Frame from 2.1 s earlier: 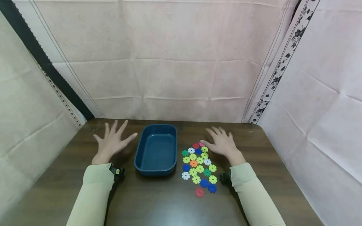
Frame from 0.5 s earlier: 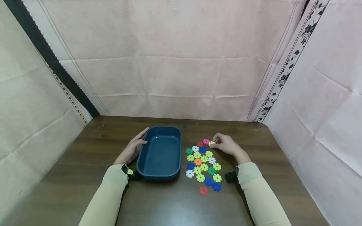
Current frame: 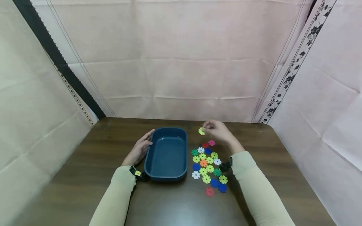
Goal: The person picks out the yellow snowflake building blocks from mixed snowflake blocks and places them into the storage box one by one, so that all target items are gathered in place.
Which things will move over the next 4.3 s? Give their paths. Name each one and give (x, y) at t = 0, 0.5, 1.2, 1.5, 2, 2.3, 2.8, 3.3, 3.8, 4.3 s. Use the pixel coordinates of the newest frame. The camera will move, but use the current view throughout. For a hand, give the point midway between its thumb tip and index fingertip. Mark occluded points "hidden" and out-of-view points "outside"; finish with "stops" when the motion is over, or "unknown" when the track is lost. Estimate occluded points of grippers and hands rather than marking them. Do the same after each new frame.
yellow snowflake block: (201, 131) (160, 131) (160, 144) stops
right hand: (200, 128) (160, 129) (159, 141) (160, 141) (157, 134) (158, 119) (196, 120) (217, 148) (215, 154) (215, 154)

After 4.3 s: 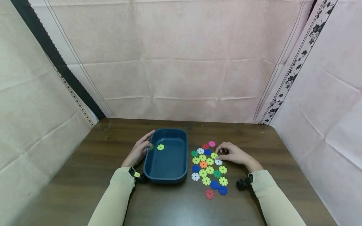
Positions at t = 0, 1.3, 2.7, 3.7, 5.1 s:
yellow snowflake block: (214, 155) (214, 154) (218, 148) (217, 146) (171, 145)
right hand: (215, 156) (213, 154) (217, 145) (217, 144) (169, 141)

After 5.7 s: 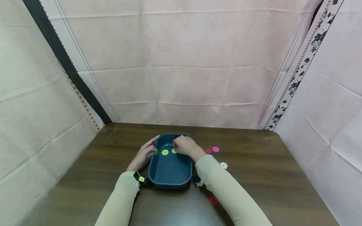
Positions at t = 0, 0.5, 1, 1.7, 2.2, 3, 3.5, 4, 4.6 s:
yellow snowflake block: (214, 166) (214, 166) (214, 166) (214, 166) (214, 166) (214, 165) (214, 164) (215, 164) (216, 159)
right hand: (173, 148) (169, 143) (178, 143) (209, 146) (216, 160) (214, 164) (214, 164) (214, 164) (216, 158)

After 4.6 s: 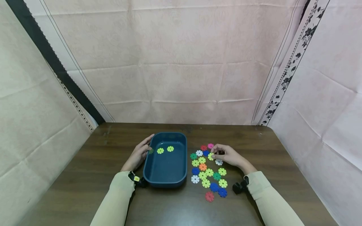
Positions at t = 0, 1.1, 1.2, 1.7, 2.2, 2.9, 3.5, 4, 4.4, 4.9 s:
yellow snowflake block: (211, 156) (182, 142) (178, 141) (178, 149) stops
yellow snowflake block: (223, 183) (223, 183) (223, 183) (223, 183) (223, 183) (223, 183) (223, 183) (223, 183) (232, 170) (230, 151)
right hand: (211, 155) (182, 138) (178, 139) (173, 146) (176, 142) (216, 144) (237, 132) (241, 177) (237, 169) (233, 150)

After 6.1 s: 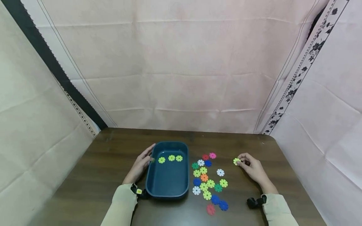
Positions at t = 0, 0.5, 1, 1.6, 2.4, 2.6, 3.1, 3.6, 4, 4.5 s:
yellow snowflake block: (236, 161) (236, 159) (192, 151) (165, 166) stops
right hand: (236, 161) (237, 157) (191, 148) (162, 164) (187, 153) (196, 162) (205, 168) stops

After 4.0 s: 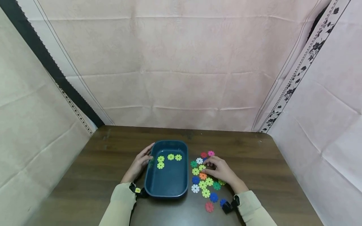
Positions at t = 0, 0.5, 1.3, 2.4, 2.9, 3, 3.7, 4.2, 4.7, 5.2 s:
yellow snowflake block: (202, 168) (202, 167) (204, 166) (196, 161) (172, 166) stops
right hand: (202, 168) (202, 168) (202, 167) (196, 158) (170, 163) (169, 163) (176, 152) (188, 157) (196, 166) (194, 173)

